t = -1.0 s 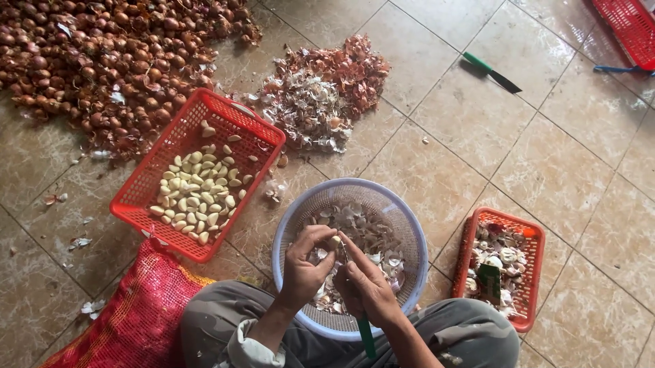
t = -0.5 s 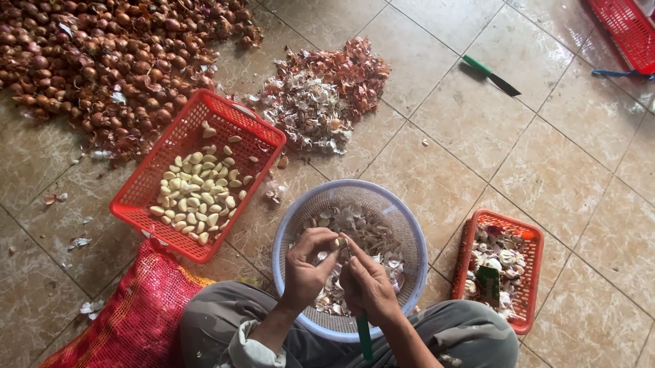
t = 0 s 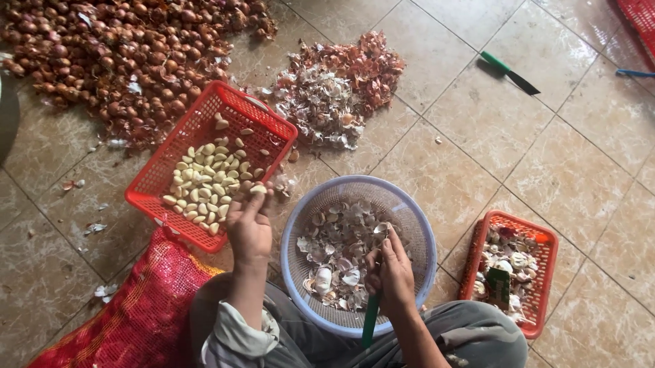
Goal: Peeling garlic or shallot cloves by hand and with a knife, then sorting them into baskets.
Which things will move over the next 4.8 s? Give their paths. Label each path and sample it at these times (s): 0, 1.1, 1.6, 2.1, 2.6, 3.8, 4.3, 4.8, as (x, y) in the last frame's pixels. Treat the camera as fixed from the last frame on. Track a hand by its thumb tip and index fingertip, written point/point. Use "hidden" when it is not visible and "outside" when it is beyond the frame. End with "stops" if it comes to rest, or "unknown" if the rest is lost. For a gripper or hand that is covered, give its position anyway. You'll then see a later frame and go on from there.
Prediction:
garlic clove: hidden hidden hidden (350, 226) (355, 233) (338, 222) (348, 234) (351, 239)
left hand: (257, 196)/(248, 184) (269, 195)/(244, 182) (331, 219)/(333, 214) (350, 239)/(348, 232) (355, 244)/(349, 240) (332, 226)/(336, 206) (343, 236)/(344, 228) (343, 238)/(345, 234)
right hand: (387, 245)/(389, 224) (395, 243)/(382, 236) (395, 245)/(391, 226) (379, 249)/(363, 227) (371, 254)/(360, 228) (387, 247)/(380, 222) (361, 262)/(357, 227) (361, 259)/(353, 231)

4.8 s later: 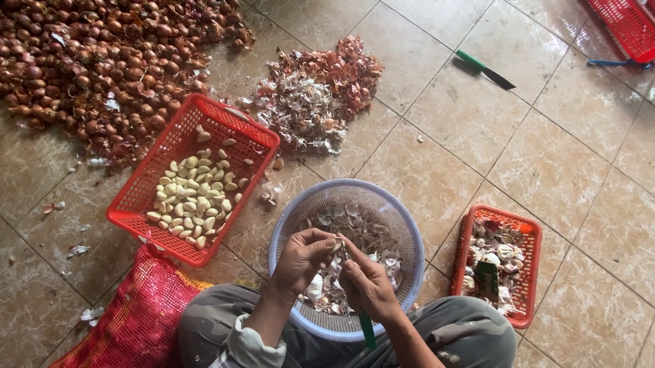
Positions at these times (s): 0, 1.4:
left hand: (330, 243)/(332, 239) (272, 201)/(269, 188)
right hand: (349, 263)/(340, 235) (371, 247)/(379, 226)

